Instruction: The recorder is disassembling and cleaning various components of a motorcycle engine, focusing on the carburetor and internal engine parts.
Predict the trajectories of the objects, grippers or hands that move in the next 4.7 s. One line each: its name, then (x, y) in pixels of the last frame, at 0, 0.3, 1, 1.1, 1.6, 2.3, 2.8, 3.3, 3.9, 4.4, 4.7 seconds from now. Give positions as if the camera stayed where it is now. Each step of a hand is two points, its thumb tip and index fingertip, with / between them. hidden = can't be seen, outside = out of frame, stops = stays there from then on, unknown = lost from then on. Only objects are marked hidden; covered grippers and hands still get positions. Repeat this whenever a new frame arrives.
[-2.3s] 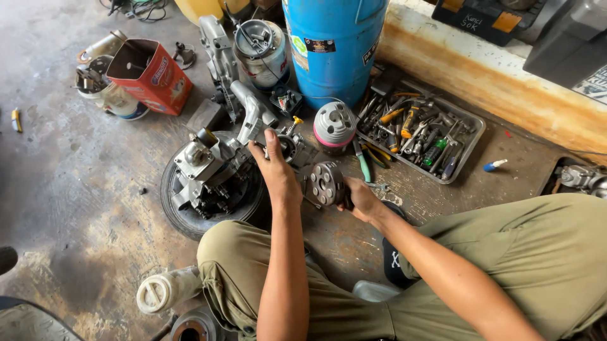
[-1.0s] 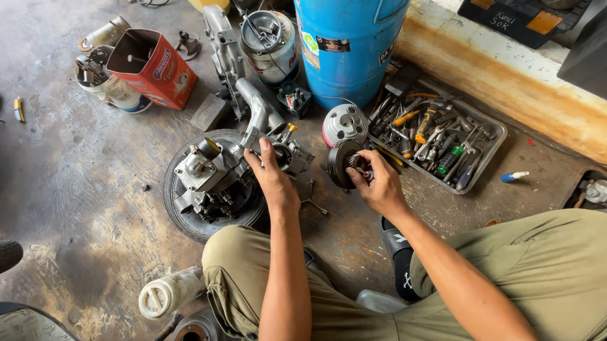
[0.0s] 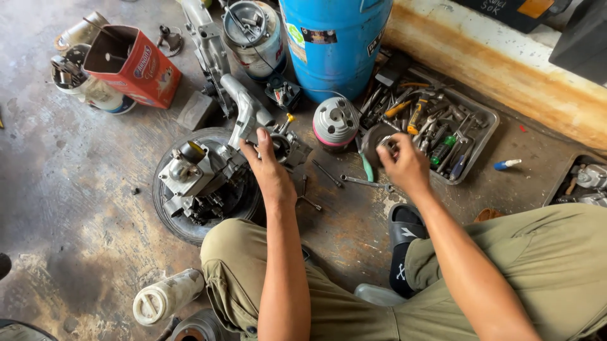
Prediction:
round dark metal clutch assembly: (381, 146) (349, 170) (347, 174) (345, 172) (345, 163) (345, 161) (361, 154) (350, 167) (303, 159) (298, 145) (294, 152)
silver carburetor with yellow knob: (284, 147) (278, 150) (274, 153) (274, 152) (275, 153) (277, 153) (275, 153) (277, 153) (259, 165) (248, 155) (254, 157)
left hand: (262, 129)/(252, 123) (247, 137)/(247, 132) (242, 137)/(246, 130) (242, 138)/(246, 131) (243, 137)/(246, 131) (245, 137)/(249, 132) (245, 134)/(246, 128) (248, 138)/(242, 131) (234, 152)/(226, 147) (232, 150)/(227, 142) (239, 150)/(230, 143)
right hand: (380, 145)/(392, 137) (349, 174)/(356, 163) (347, 179)/(353, 167) (346, 176)/(353, 164) (343, 167)/(352, 154) (343, 165)/(354, 151) (359, 158)/(371, 147) (349, 172)/(357, 159) (303, 164)/(308, 152) (299, 153)/(305, 145) (296, 157)/(301, 146)

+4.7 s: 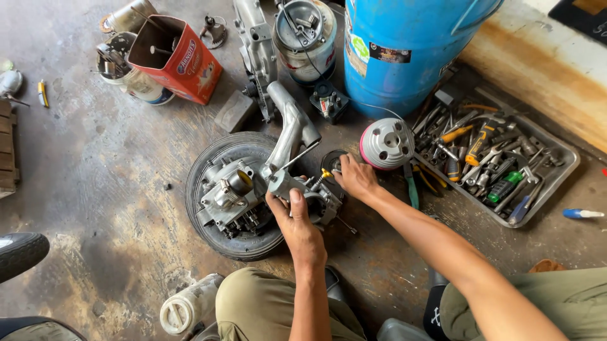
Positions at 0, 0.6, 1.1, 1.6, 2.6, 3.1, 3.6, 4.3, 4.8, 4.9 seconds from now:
round dark metal clutch assembly: (335, 167) (369, 187) (425, 216) (479, 218) outside outside outside outside stops
silver carburetor with yellow knob: (309, 198) (334, 194) (364, 185) (416, 163) (534, 98) outside outside (548, 113) (450, 204) (432, 210)
small dark-handled screwdriver: hidden hidden hidden hidden hidden hidden hidden (595, 184) (520, 256) (495, 257)
left hand: (295, 191)/(282, 176) (326, 186)/(311, 173) (354, 169)/(342, 161) (412, 159)/(394, 150) (543, 63)/(500, 61) outside outside (549, 44)/(500, 49) (416, 174)/(456, 176) (397, 191)/(433, 186)
right hand: (337, 173)/(344, 162) (372, 196)/(372, 175) (429, 225)/(433, 203) (487, 229)/(492, 208) outside outside outside (568, 195)/(578, 163) (518, 273)/(502, 246) (495, 276)/(483, 253)

